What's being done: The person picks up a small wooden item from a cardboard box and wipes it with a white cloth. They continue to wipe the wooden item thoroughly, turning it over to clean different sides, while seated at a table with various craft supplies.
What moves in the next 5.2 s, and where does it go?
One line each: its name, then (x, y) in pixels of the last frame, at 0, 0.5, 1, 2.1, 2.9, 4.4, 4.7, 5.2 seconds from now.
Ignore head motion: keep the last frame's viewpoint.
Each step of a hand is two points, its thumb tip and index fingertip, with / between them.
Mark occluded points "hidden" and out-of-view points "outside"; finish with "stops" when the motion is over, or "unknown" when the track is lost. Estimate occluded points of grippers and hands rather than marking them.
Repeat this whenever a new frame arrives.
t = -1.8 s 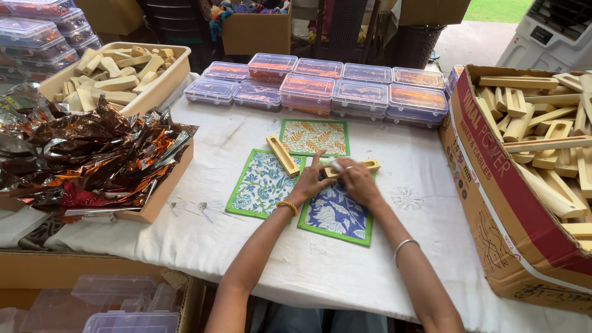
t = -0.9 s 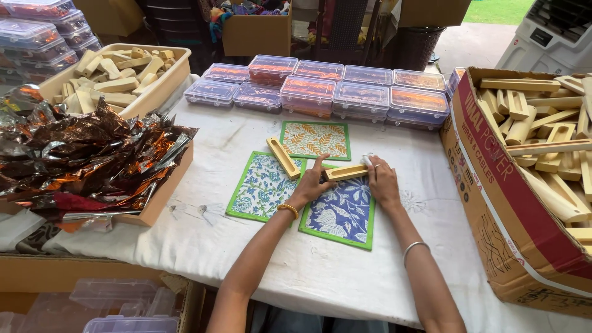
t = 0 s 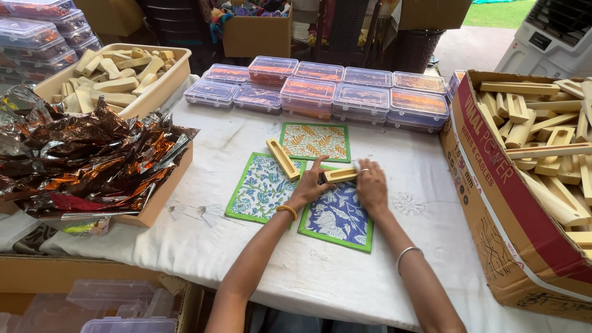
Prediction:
white cloth: (361, 166) (363, 164) (354, 165) (329, 176) (338, 174) (352, 174) (369, 169) hidden
left hand: (334, 186)/(328, 155) (335, 182)/(331, 160) (334, 178)/(329, 156) (332, 184)/(325, 155) (332, 185)/(327, 176) (344, 180)/(347, 172) (345, 181)/(348, 175) (348, 186)/(354, 175)
right hand: (359, 170)/(360, 160) (364, 167)/(360, 161) (356, 169)/(355, 161) (328, 181)/(329, 167) (341, 184)/(338, 165) (352, 173)/(352, 180) (370, 169)/(371, 167) (358, 173)/(357, 172)

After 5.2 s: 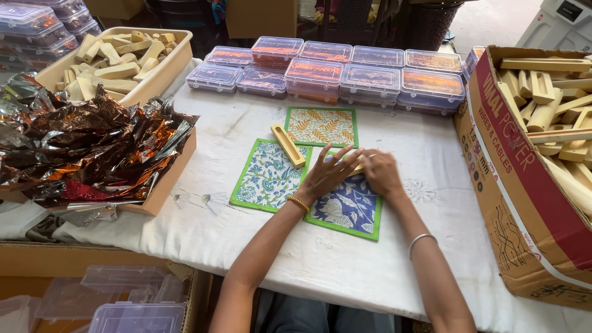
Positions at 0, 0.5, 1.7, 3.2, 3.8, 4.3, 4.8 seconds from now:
slotted wooden holder: (357, 169) hidden (351, 162) (345, 163) (343, 162) (343, 161) (348, 165)
left hand: (353, 171)/(359, 160) (351, 168)/(354, 156) (348, 166)/(343, 158) (344, 169)/(332, 166) stops
right hand: (363, 158)/(362, 157) (343, 170)/(344, 166) (373, 149)/(372, 139) (365, 150)/(365, 147) (361, 152)/(362, 145) (360, 155)/(364, 142) (369, 150)/(364, 164)

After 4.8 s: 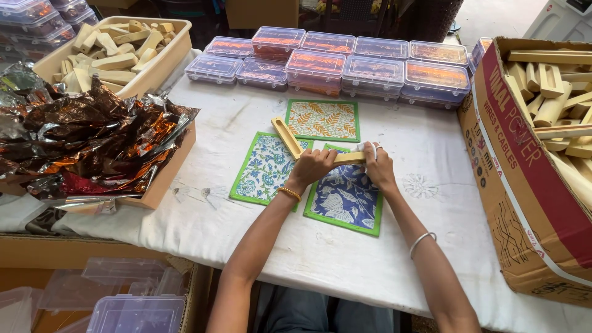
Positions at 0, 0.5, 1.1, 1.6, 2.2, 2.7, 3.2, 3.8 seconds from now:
slotted wooden holder: (348, 158) (347, 137) (352, 134) (362, 140) (370, 140) (387, 163) (385, 152) (385, 149)
white cloth: (370, 148) (393, 149) (352, 166) (352, 163) (357, 167) (400, 156) (376, 166) (373, 166)
left hand: (342, 163)/(328, 157) (344, 154)/(331, 151) (347, 154)/(338, 146) (347, 164)/(341, 150) (342, 169)/(355, 148) (366, 190)/(372, 162) (364, 183)/(358, 170) (358, 174)/(353, 173)
right hand: (368, 143)/(363, 158) (419, 140)/(392, 131) (369, 141)/(348, 138) (361, 142)/(361, 139) (358, 146)/(357, 151) (408, 128)/(407, 139) (380, 137)/(383, 143) (371, 140)/(375, 144)

